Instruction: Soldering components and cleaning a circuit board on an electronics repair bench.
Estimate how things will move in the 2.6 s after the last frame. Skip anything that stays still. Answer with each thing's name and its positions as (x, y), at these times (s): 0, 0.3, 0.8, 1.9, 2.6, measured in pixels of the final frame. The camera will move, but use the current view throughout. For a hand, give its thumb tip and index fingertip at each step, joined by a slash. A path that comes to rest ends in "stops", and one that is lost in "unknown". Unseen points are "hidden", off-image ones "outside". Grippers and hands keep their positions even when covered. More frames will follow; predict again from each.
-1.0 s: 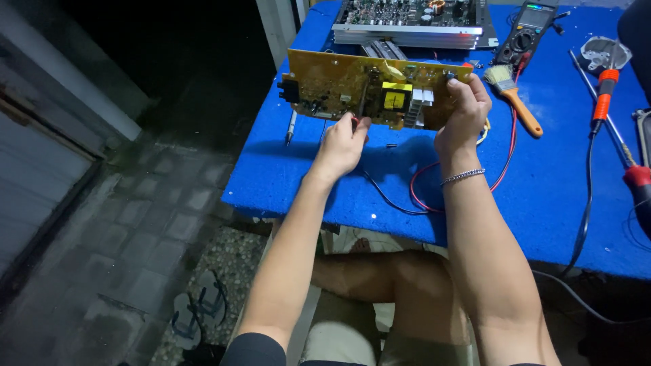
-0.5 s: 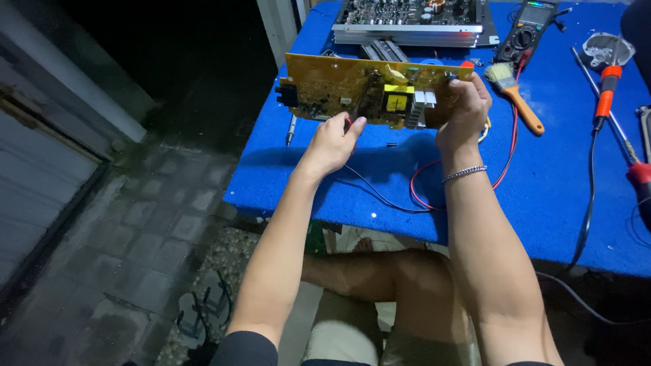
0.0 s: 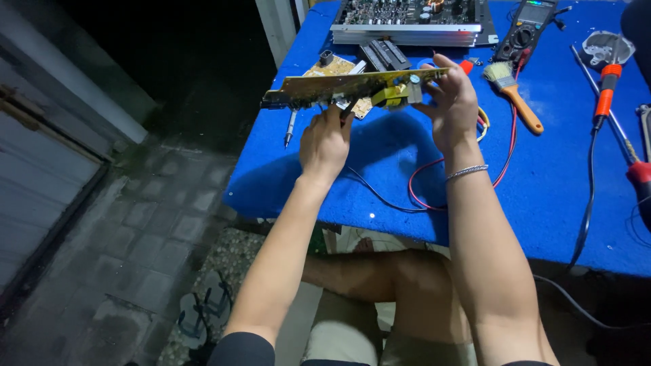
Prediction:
large yellow and green circuit board: (363, 86) (364, 100) (366, 94) (353, 83) (390, 68)
red-handled pliers: (347, 111) (355, 119) (353, 120) (333, 124) (357, 101)
left hand: (350, 115)/(337, 111) (354, 119)/(341, 121) (348, 116)/(340, 113) (341, 129)/(335, 139) (357, 117)/(354, 118)
right hand: (452, 74)/(434, 54) (442, 80)/(442, 80) (434, 96)/(427, 96) (430, 89)/(428, 92) (433, 105)/(416, 105)

